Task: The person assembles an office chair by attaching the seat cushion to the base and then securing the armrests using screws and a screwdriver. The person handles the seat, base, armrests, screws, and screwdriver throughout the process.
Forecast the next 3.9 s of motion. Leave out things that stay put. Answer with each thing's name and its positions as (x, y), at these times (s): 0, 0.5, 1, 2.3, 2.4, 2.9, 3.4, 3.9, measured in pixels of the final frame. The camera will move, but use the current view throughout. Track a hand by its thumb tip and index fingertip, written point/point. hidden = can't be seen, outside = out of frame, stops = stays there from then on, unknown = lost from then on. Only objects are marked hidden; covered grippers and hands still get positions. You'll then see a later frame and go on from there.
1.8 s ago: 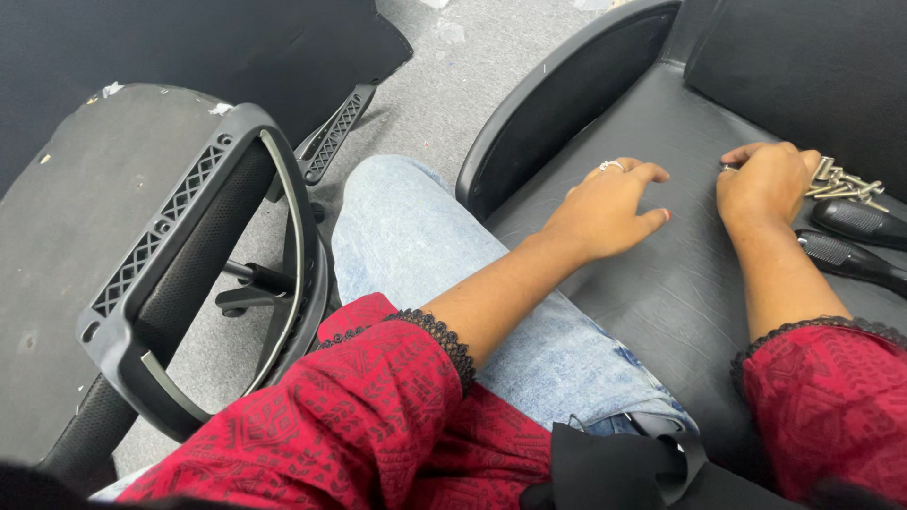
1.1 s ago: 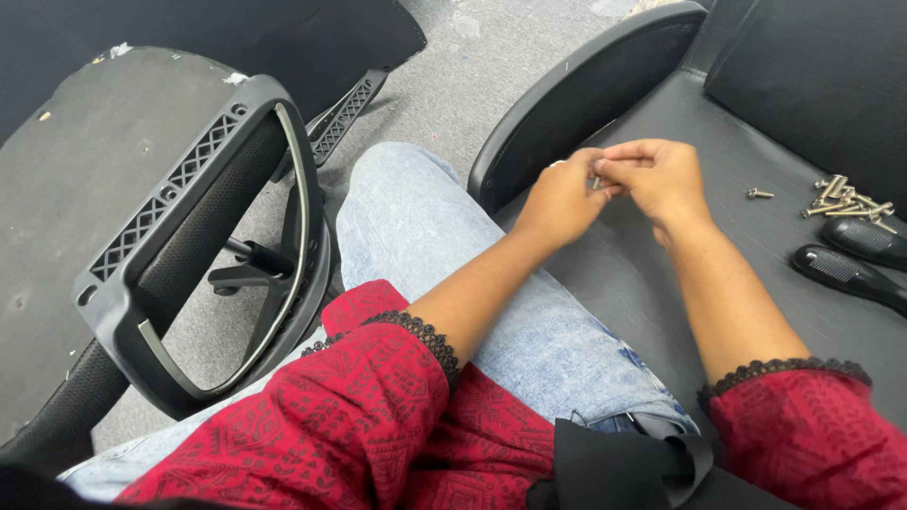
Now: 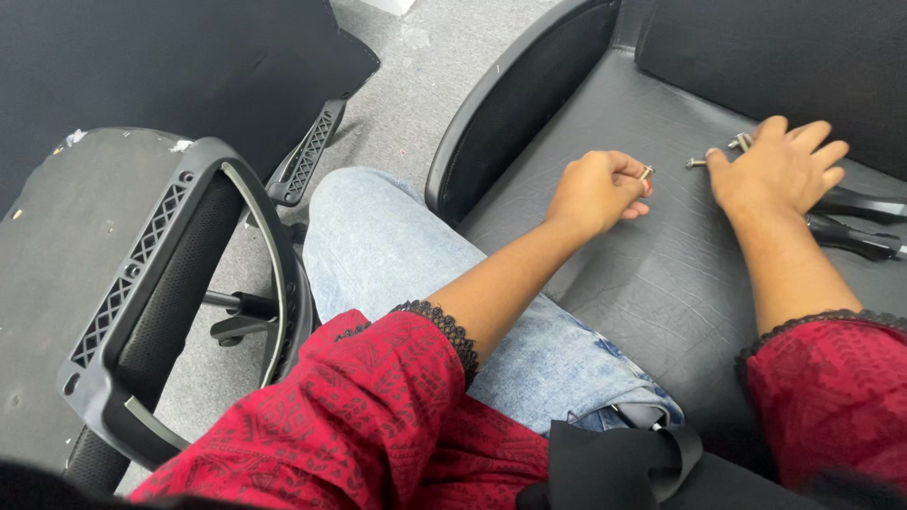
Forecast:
single metal screw: (646, 173) (621, 194) (611, 220) (591, 224) (589, 226) (590, 227) (571, 201) (451, 176)
pile of metal screws: (743, 143) (659, 187) (638, 212) (624, 207) stops
black-handled flathead screwdriver: (867, 207) (867, 207) (867, 207) (631, 249) stops
black-handled Phillips screwdriver: (864, 242) (864, 242) (864, 242) (864, 242) (864, 242) (691, 286) (617, 253) (409, 256)
left hand: (641, 182)/(646, 177) (620, 205)/(624, 198) (607, 230)/(609, 222) (589, 234)/(592, 226) (589, 235)/(593, 228) (589, 235)/(590, 231) (571, 211)/(573, 205) (453, 185)/(458, 178)
right hand: (713, 158)/(767, 140) (634, 197)/(662, 178) (633, 201)/(657, 166) (637, 272)/(635, 245) (637, 269)/(638, 237) (671, 286)/(677, 256) (606, 235)/(608, 213) (483, 200)/(481, 168)

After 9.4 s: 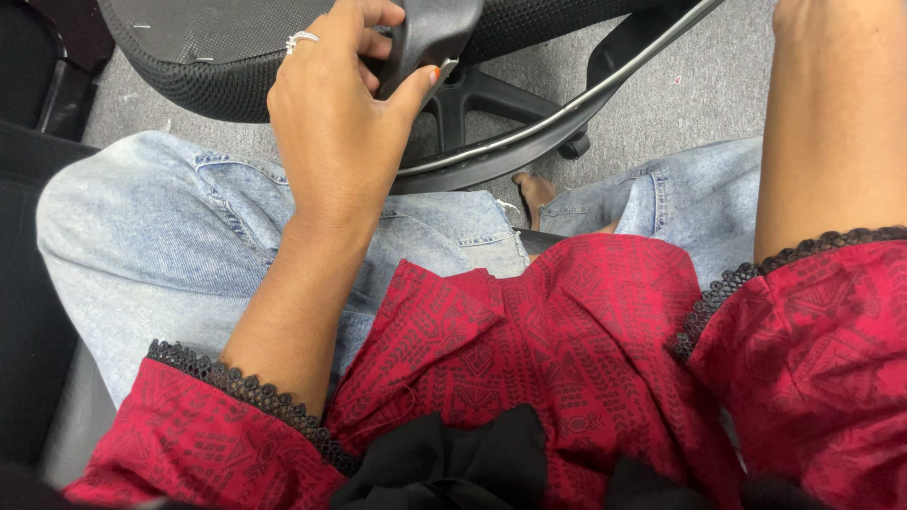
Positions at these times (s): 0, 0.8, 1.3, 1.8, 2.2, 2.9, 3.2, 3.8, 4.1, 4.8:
single metal screw: hidden hidden outside outside outside outside (392, 9) stops
black seat cushion: (283, 35) (283, 35) (283, 35) (283, 35) (283, 35) (283, 35) (283, 35) outside outside outside
black lattice armrest: (437, 31) outside outside outside outside outside outside outside outside outside
black wheeled chair base: (456, 92) (456, 92) (456, 92) (456, 92) (456, 92) (456, 92) (456, 92) (451, 126) stops
left hand: (425, 79)/(388, 22) (420, 74)/(369, 7) (433, 74)/(364, 6) (445, 87)/outside (438, 121)/outside (251, 82)/(297, 105) (232, 94)/(322, 154) (226, 96)/(231, 125) (225, 98)/(225, 105) (230, 90)/(234, 109)

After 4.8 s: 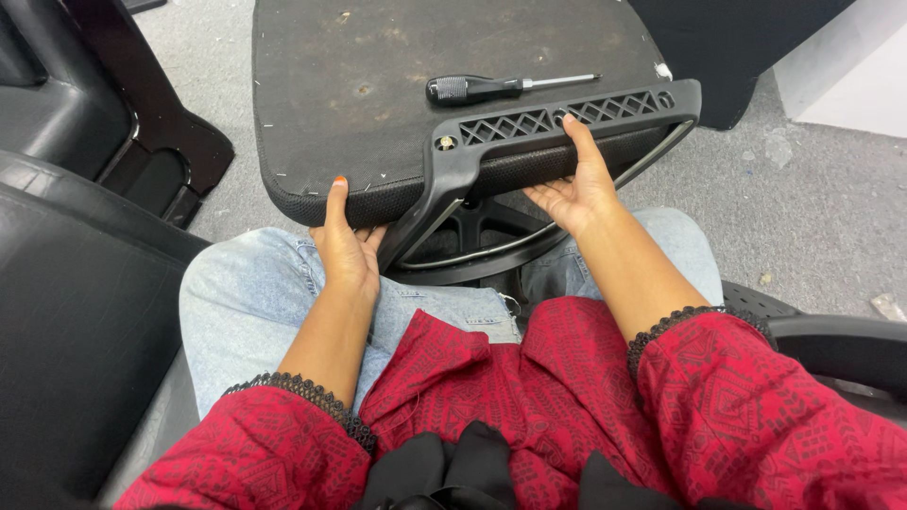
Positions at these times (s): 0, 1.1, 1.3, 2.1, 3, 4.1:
black-handled Phillips screwdriver: (496, 88) (496, 88) (496, 88) (496, 88) (496, 88) (538, 9)
black seat cushion: (451, 76) (461, 74) (465, 78) (500, 111) (502, 83) (499, 86)
black lattice armrest: (554, 122) (563, 137) (567, 141) (604, 176) (597, 165) (582, 165)
black wheeled chair base: (471, 217) (474, 222) (475, 226) (492, 260) (525, 224) (525, 224)
left hand: (340, 182)/(329, 199) (339, 176)/(328, 197) (337, 174)/(332, 186) (359, 204)/(354, 209) (373, 189)/(285, 189) (477, 168)/(465, 149)
right hand: (569, 118)/(545, 151) (578, 137)/(555, 169) (581, 143)/(555, 178) (618, 179)/(587, 212) (616, 166)/(625, 188) outside

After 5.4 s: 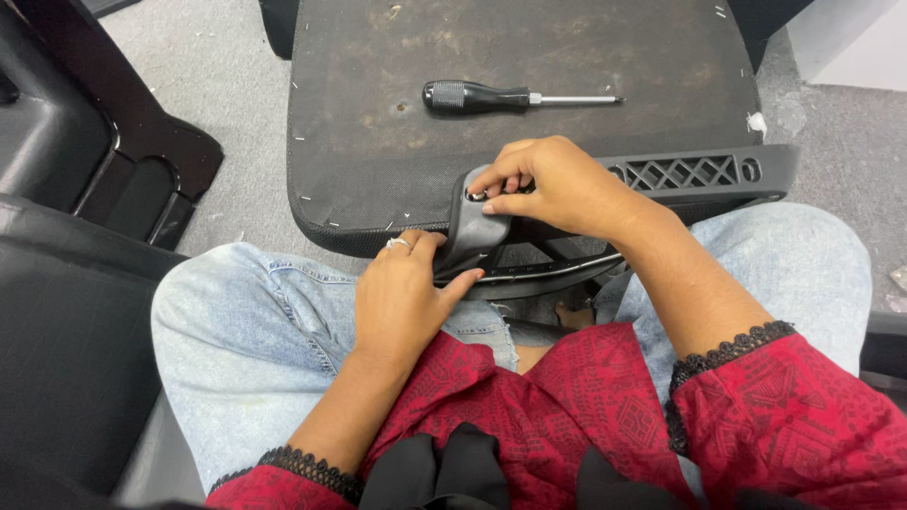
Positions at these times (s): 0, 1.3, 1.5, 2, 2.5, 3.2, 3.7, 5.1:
single metal screw: (478, 195) (496, 187) hidden hidden hidden (471, 197) stops
black lattice armrest: (616, 178) (589, 175) (591, 183) (585, 182) (597, 185) (590, 189) (612, 181) (612, 181)
left hand: (477, 273)/(438, 242) (479, 260)/(455, 239) (475, 253)/(451, 236) (464, 257)/(438, 226) (460, 262)/(434, 235) (363, 205)/(379, 212) stops
right hand: (489, 212)/(470, 190) (495, 188)/(493, 166) (486, 189)/(495, 182) (473, 195)/(486, 180) (475, 204)/(474, 183) (475, 198)/(479, 170) (468, 195)/(462, 178) (472, 196)/(464, 184)

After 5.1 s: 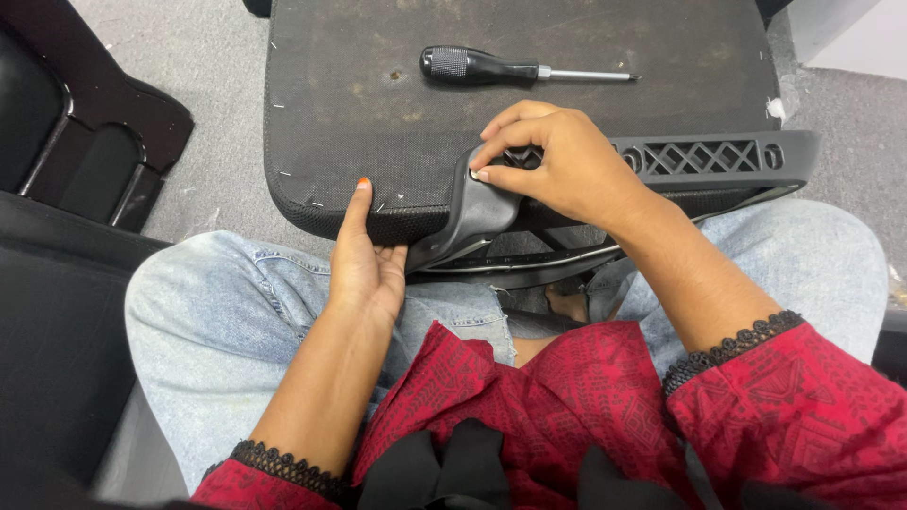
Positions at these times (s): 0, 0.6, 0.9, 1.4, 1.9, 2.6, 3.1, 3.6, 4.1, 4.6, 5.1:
left hand: (362, 183)/(379, 188) (365, 182)/(381, 187) (363, 183)/(379, 187) (361, 184)/(375, 188) (365, 186)/(382, 188) (364, 189)/(383, 189) (364, 187)/(385, 190) (367, 185)/(384, 188) (372, 183)/(383, 185) (388, 186)/(392, 187) (393, 184)/(394, 190)
right hand: (484, 178)/(476, 164) (482, 188)/(476, 161) (479, 178)/(501, 166) (486, 182)/(474, 162) (479, 182)/(489, 163) (483, 189)/(483, 170) (494, 186)/(483, 168) (491, 187)/(491, 168) (490, 187)/(485, 171) (489, 182)/(492, 159) (495, 149)/(506, 131)

